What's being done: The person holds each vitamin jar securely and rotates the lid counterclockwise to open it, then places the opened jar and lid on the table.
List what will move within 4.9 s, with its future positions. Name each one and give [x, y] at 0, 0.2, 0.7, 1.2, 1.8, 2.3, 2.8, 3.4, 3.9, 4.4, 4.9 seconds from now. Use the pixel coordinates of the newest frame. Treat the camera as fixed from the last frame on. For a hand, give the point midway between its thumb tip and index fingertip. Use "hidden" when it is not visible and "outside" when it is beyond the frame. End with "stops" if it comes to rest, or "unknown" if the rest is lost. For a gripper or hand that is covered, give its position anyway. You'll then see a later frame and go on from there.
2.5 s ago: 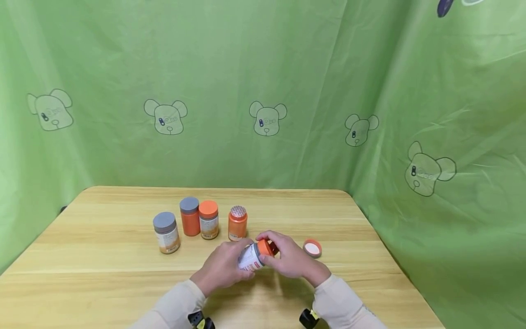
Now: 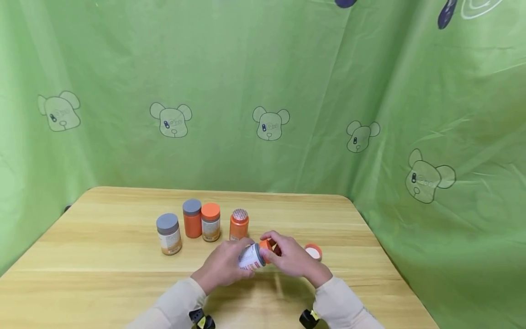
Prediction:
gray vitamin jar with white and orange label: [250, 258] [249, 257] [249, 257] [249, 259] [247, 257] [248, 258] [245, 254] [235, 250] [219, 247] [212, 244] [223, 242]
orange lid: [266, 249] [266, 248] [265, 247] [266, 250] [265, 247] [267, 247] [274, 242] [286, 245] [294, 252] [301, 259] [312, 272]
left hand: [267, 258] [266, 257] [266, 257] [266, 258] [265, 256] [264, 256] [260, 251] [253, 247] [237, 242] [230, 241] [240, 240]
right hand: [273, 243] [272, 245] [271, 244] [271, 246] [268, 243] [272, 245] [278, 240] [294, 246] [308, 258] [316, 265] [328, 276]

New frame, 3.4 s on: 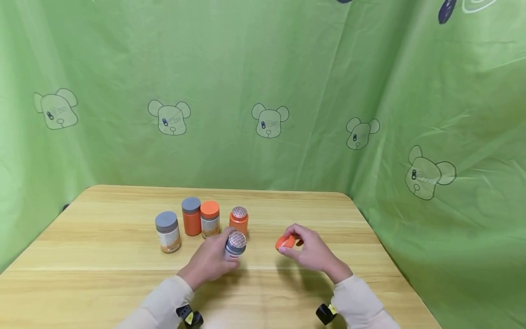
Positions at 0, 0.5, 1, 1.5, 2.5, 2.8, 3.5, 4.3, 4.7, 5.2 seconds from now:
gray vitamin jar with white and orange label: [234, 248] [218, 245] [212, 241] [223, 239] [229, 236] stops
orange lid: [285, 242] [293, 249] [300, 256] [312, 268] [313, 258] stops
gray vitamin jar with white label: [169, 237] [169, 237] [169, 237] [169, 237] [169, 237] [169, 237] [169, 237] [169, 237] [170, 235] [181, 232]
gray lid with orange inner rim: [166, 220] [166, 220] [166, 220] [166, 220] [166, 220] [166, 220] [166, 220] [166, 220] [167, 220] [178, 217]
left hand: [252, 245] [236, 240] [230, 238] [239, 237] [244, 233] [244, 234] [230, 228] [185, 220] [186, 230] [200, 227]
right hand: [294, 244] [307, 255] [315, 262] [328, 273] [329, 266] [328, 264] [325, 260] [317, 246] [309, 242] [305, 242]

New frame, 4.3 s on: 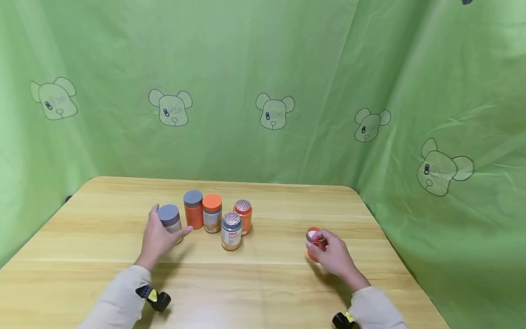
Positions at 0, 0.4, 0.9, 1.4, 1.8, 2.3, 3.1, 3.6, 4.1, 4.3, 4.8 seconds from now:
gray vitamin jar with white label: [173, 229] [171, 229] [182, 226] [211, 239] [235, 258] [242, 265] [246, 269] [247, 268] stops
gray lid with orange inner rim: [168, 214] [168, 213] [179, 211] [217, 227] [245, 247] [253, 256] [258, 261] [259, 260] stops
left hand: [187, 213] [188, 224] [202, 220] [230, 240] [253, 260] [259, 269] [261, 276] [261, 274] stops
right hand: [322, 242] [314, 237] [309, 237] [297, 238] [285, 237] [277, 243] [266, 258] [266, 258] [266, 255] stops

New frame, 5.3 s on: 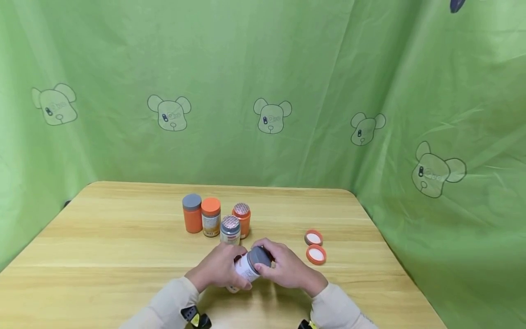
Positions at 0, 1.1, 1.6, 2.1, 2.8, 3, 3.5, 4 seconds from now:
right hand: [266, 256] [267, 251] [266, 248] [266, 246] stops

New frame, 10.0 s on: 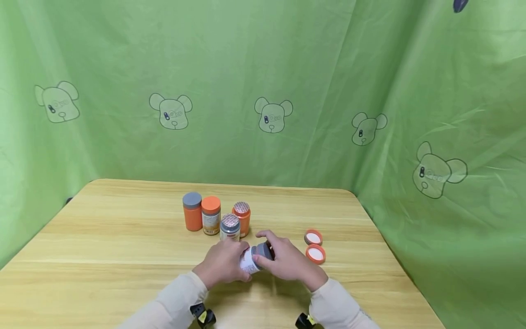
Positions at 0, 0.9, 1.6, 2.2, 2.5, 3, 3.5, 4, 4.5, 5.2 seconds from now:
gray vitamin jar with white and orange label: [230, 230] [230, 230] [230, 230] [230, 230] [230, 230] [230, 230] [232, 232] [240, 233] [249, 233] [248, 234]
gray vitamin jar with white label: [250, 260] [246, 257] [219, 247] [194, 238] [198, 236] [209, 237] [212, 236] [220, 234] [228, 232] [228, 234]
gray lid with orange inner rim: [264, 253] [269, 248] [287, 236] [302, 227] [306, 221] [308, 219] [308, 221] stops
left hand: [262, 264] [257, 262] [236, 251] [213, 239] [217, 237] [226, 238] [229, 235] [237, 232] [243, 233] [213, 230]
right hand: [267, 243] [274, 246] [296, 238] [313, 230] [318, 224] [322, 222] [322, 223] [323, 225] [324, 225] [323, 219]

